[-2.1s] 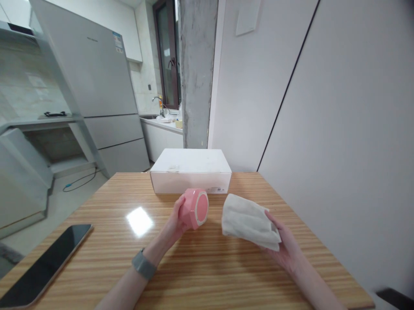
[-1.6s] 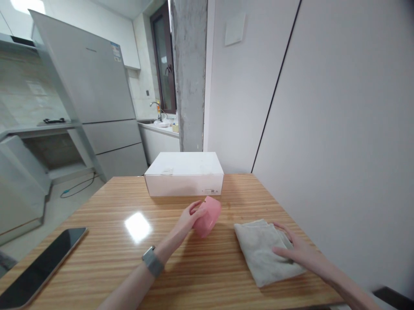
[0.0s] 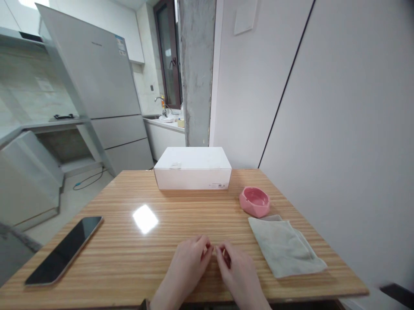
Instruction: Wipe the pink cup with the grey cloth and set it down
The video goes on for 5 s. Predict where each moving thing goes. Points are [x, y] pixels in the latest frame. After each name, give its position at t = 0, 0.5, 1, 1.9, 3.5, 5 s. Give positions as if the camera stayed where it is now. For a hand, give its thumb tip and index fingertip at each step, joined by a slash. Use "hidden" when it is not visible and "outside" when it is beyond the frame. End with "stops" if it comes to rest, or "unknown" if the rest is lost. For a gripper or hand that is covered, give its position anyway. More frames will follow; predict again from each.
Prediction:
pink faceted cup: [255, 201] [255, 201] [255, 201] [255, 201] hidden [152, 197]
left hand: [209, 246]/[211, 251] [195, 257]/[194, 267] stops
right hand: [219, 248]/[219, 258] [208, 255]/[210, 268] [208, 257]/[210, 269] [208, 257]/[210, 269] [215, 254]/[211, 265] [212, 256]/[212, 269]

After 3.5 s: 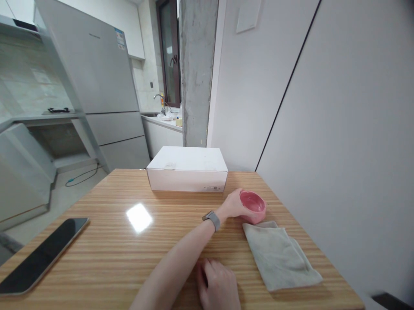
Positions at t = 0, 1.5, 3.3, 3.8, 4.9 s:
grey cloth: [279, 255] [279, 255] hidden [103, 266] [103, 266]
right hand: [205, 263]/[200, 274] [202, 265]/[201, 279] [231, 285]/[228, 274] [200, 256]/[198, 270] [199, 263]/[197, 274]

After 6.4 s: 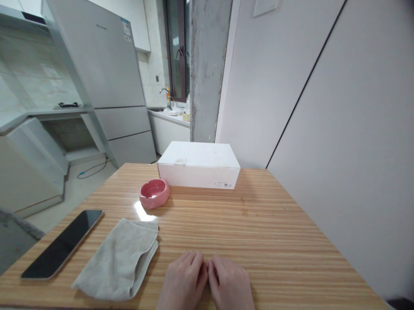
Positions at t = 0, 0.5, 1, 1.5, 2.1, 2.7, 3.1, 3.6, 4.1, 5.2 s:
pink faceted cup: [155, 194] [155, 194] [155, 194] [155, 194] [155, 194] [155, 194] [175, 195] [199, 196] stops
left hand: [199, 264]/[202, 273] [199, 263]/[201, 273] [200, 263]/[202, 272] [200, 264]/[202, 273] [199, 263]/[201, 272] [164, 199]/[153, 182] unknown
right hand: [214, 262]/[212, 273] [213, 262]/[211, 275] [213, 263]/[212, 276] [213, 263]/[212, 277] [213, 264]/[211, 276] [212, 262]/[212, 275] [213, 262]/[212, 276] [213, 263]/[213, 276] [213, 263]/[212, 274] [234, 244]/[208, 246]

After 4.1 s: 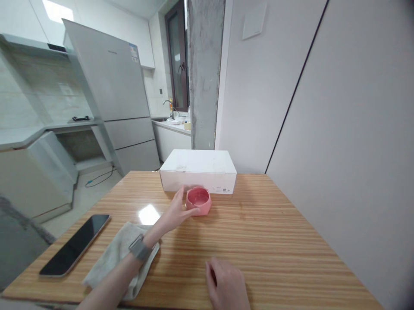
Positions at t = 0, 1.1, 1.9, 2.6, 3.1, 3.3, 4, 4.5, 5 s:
pink faceted cup: [199, 201] [196, 201] [198, 200] [202, 221] [192, 215] [192, 213] [194, 212] [196, 212] [199, 209]
grey cloth: [120, 257] hidden [228, 199] [213, 204] [202, 207] [202, 206] [210, 204] [207, 208] [211, 206]
right hand: [209, 264]/[208, 275] [226, 243]/[204, 246] [232, 196]/[232, 193] unknown

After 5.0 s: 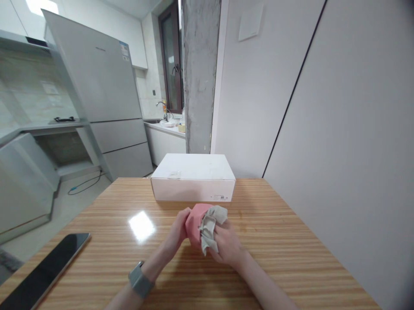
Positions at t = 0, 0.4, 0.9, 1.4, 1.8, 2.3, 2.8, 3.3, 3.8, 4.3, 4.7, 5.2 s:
pink faceted cup: [195, 224] [190, 234] [196, 225] [197, 223] [186, 233] [196, 221] [187, 236] [196, 222] [191, 232] [191, 228] [195, 227] [191, 233]
grey cloth: [212, 226] [205, 234] [212, 227] [211, 225] [202, 236] [212, 221] [203, 234] [213, 222] [207, 229] [207, 230] [209, 226] [206, 231]
right hand: [204, 246]/[196, 236] [199, 254]/[193, 245] [204, 245]/[199, 239] [206, 239]/[200, 239] [195, 255]/[190, 243] [205, 234]/[199, 233] [195, 252]/[190, 241] [205, 235]/[200, 234] [201, 243]/[196, 241] [201, 246]/[196, 240] [203, 239]/[199, 240] [200, 248]/[195, 242]

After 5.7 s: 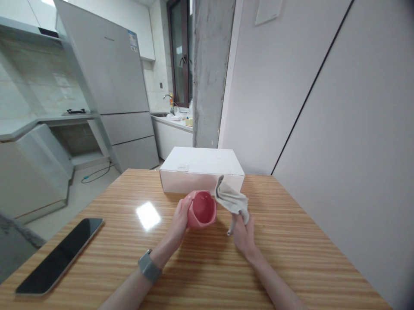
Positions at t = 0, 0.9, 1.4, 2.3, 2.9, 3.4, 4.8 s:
pink faceted cup: [201, 210] [204, 221] [214, 220] [214, 223] [210, 217] [218, 230] [207, 214]
grey cloth: [232, 201] [220, 206] [227, 201] [225, 201] [222, 199] [225, 200] [220, 200]
left hand: [191, 196]/[196, 196] [193, 199]/[207, 204] [198, 201]/[212, 212] [199, 202]/[214, 211] [199, 204]/[206, 206] [203, 208]/[215, 218] [197, 202]/[203, 202]
right hand: [233, 207]/[227, 205] [222, 206]/[218, 203] [234, 200]/[228, 198] [233, 202]/[226, 197] [228, 204]/[222, 199] [235, 199]/[228, 196] [225, 208]/[219, 203]

